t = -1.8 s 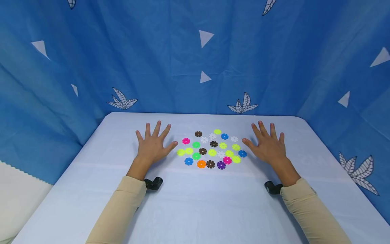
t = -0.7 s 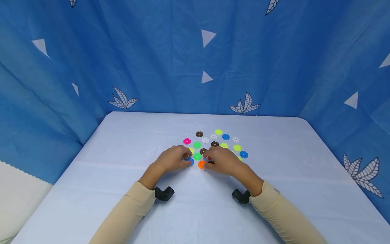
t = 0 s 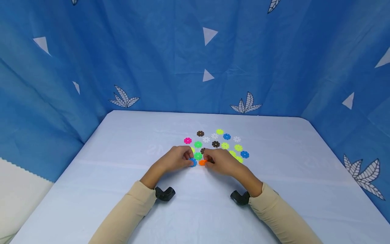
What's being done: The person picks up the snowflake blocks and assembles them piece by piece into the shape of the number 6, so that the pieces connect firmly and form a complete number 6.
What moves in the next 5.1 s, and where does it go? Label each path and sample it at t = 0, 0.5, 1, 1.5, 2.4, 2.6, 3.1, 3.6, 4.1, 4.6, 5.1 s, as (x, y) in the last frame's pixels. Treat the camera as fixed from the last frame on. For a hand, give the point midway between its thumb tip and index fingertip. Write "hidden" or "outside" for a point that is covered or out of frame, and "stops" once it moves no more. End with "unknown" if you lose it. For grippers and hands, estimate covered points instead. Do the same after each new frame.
brown snowflake block: hidden hidden hidden hidden (213, 165) (212, 163) (209, 163) (208, 163) (207, 162) (205, 159) (205, 158)
purple snowflake block: (222, 167) (222, 167) (222, 167) (222, 167) (222, 167) (222, 167) (222, 167) (222, 167) (222, 167) (222, 167) (217, 159)
left hand: (192, 163) (195, 164) (197, 165) (198, 166) (199, 165) (199, 165) (201, 164) (201, 164) (201, 165) (199, 163) (199, 162)
right hand: (205, 165) (206, 167) (207, 168) (205, 167) (215, 166) (214, 162) (211, 163) (210, 162) (210, 161) (223, 167) (221, 162)

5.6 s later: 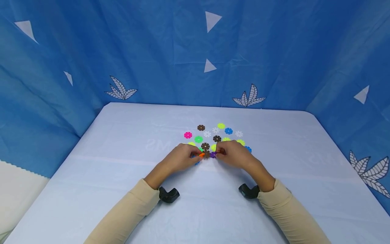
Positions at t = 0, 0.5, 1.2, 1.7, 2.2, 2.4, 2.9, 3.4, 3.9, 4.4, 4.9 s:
blue snowflake block: (197, 162) (197, 162) (197, 169) (198, 170) (199, 170) (199, 169) (199, 171) (199, 171) (198, 172) (197, 172) (194, 174)
orange snowflake block: (202, 155) (202, 158) (201, 161) (201, 163) (201, 162) (201, 162) (201, 163) (201, 163) (201, 163) (201, 164) (200, 167)
brown snowflake block: (207, 155) (206, 155) (204, 159) (204, 160) (204, 159) (203, 158) (204, 160) (204, 160) (204, 160) (204, 161) (203, 164)
pink snowflake block: (229, 157) (229, 157) (229, 157) (229, 157) (229, 157) (229, 157) (229, 157) (222, 153) (218, 157) (217, 157) (216, 159)
right hand: (217, 158) (216, 159) (214, 160) (213, 162) (214, 161) (225, 160) (230, 161) (224, 154) (221, 155) (220, 156) (217, 159)

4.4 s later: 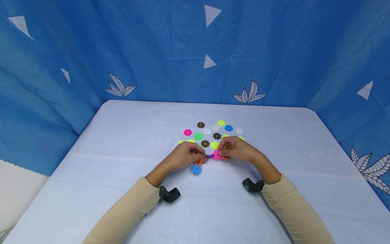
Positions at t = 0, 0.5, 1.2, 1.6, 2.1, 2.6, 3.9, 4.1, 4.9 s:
blue snowflake block: (197, 169) (194, 172) (197, 174) (202, 175) (201, 176) (200, 175) (201, 177) (201, 177) (201, 182)
orange snowflake block: (200, 162) (200, 165) (200, 166) (202, 167) (201, 167) (200, 166) (201, 168) (201, 168) (200, 172)
brown snowflake block: (204, 159) (203, 162) (204, 163) (203, 161) (202, 161) (202, 161) (202, 162) (202, 162) (199, 166)
purple snowflake block: (210, 156) (209, 158) (208, 158) (206, 156) (205, 155) (205, 156) (206, 157) (206, 157) (202, 161)
pink snowflake block: (217, 155) (215, 157) (214, 157) (210, 153) (209, 153) (210, 153) (210, 154) (210, 154) (207, 157)
neon yellow snowflake block: hidden hidden hidden (241, 153) (241, 153) (232, 155) (217, 154) (217, 154) (213, 155)
right hand: (220, 154) (217, 157) (222, 152) (242, 154) (242, 155) (232, 155) (220, 156) (220, 157) (216, 158)

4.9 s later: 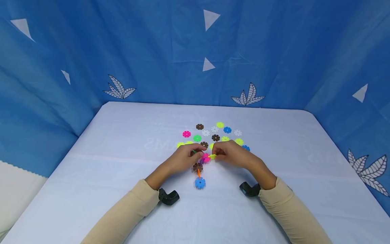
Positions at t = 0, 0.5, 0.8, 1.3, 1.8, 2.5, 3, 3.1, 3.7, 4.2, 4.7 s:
blue snowflake block: (246, 148) (245, 148) (245, 148) (233, 151) (217, 156) (215, 157) (214, 155) (214, 154) stops
neon yellow snowflake block: (231, 151) (231, 151) (231, 151) (231, 151) (231, 151) (231, 151) (231, 151) (231, 151) (232, 150) (223, 154) (221, 152)
right hand: (214, 160) (237, 147) (247, 151) (235, 151) (219, 155) (217, 157) (227, 148) (230, 149) (233, 151) (225, 155) (224, 154)

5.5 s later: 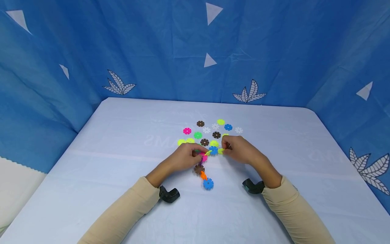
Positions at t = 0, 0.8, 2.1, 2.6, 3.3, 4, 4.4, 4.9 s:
blue snowflake block: (208, 184) (210, 185) (208, 188) (212, 192) (214, 193) stops
orange snowflake block: (204, 176) (205, 178) (200, 183) (205, 187) (206, 188) stops
brown snowflake block: (199, 169) (201, 172) (194, 178) (197, 182) (198, 183) stops
purple snowflake block: (200, 163) (201, 165) (193, 171) (196, 175) stops
pink snowflake block: (204, 158) (204, 159) (194, 165) (194, 168) stops
neon yellow snowflake block: (208, 153) (207, 154) (198, 159) (199, 161) stops
blue snowflake block: (213, 150) (212, 151) (204, 156) (203, 157) stops
neon yellow snowflake block: (221, 151) (218, 151) (210, 154) stops
white snowflake block: (223, 146) (223, 146) (223, 146) (223, 146) (223, 152) (217, 156) stops
right hand: (224, 153) (220, 153) (212, 156) (225, 147) (225, 152) (219, 155) (218, 156) (217, 147)

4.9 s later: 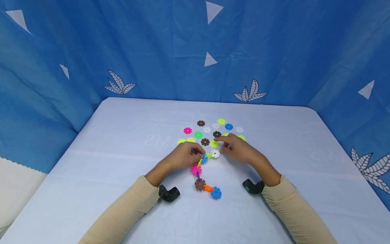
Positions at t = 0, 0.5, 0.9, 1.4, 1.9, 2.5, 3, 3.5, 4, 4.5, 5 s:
blue snowflake block: (216, 193) (216, 193) (216, 193) (219, 194) (221, 194) (226, 195) (229, 195) stops
orange snowflake block: (208, 188) (208, 189) (208, 189) (212, 188) (214, 190) (219, 192) (222, 192) stops
brown snowflake block: (200, 184) (200, 185) (200, 185) (204, 183) (206, 185) (209, 191) (213, 192) stops
purple snowflake block: (198, 177) (198, 177) (198, 177) (201, 176) (203, 179) (205, 184) (207, 185) stops
pink snowflake block: (197, 170) (196, 170) (196, 170) (198, 170) (199, 172) (200, 179) (201, 181) stops
neon yellow snowflake block: (200, 163) (200, 163) (200, 163) (200, 163) (201, 165) (200, 170) (200, 172) stops
blue snowflake block: (204, 159) (204, 159) (204, 159) (203, 157) (204, 160) (201, 164) stops
neon yellow snowflake block: (210, 155) (209, 156) (209, 156) (208, 153) (207, 155) (205, 158) stops
neon yellow snowflake block: (215, 144) (217, 148) (222, 151) (221, 153) (220, 154) (217, 154) stops
neon yellow snowflake block: (241, 138) (241, 138) (241, 138) (241, 138) (241, 138) (241, 138) (241, 138) (241, 138) (241, 138) (237, 144) (224, 153)
right hand: (217, 147) (218, 149) (225, 154) (225, 156) (224, 156) (220, 157) (217, 159) (217, 159) (241, 139) (239, 144) (224, 152)

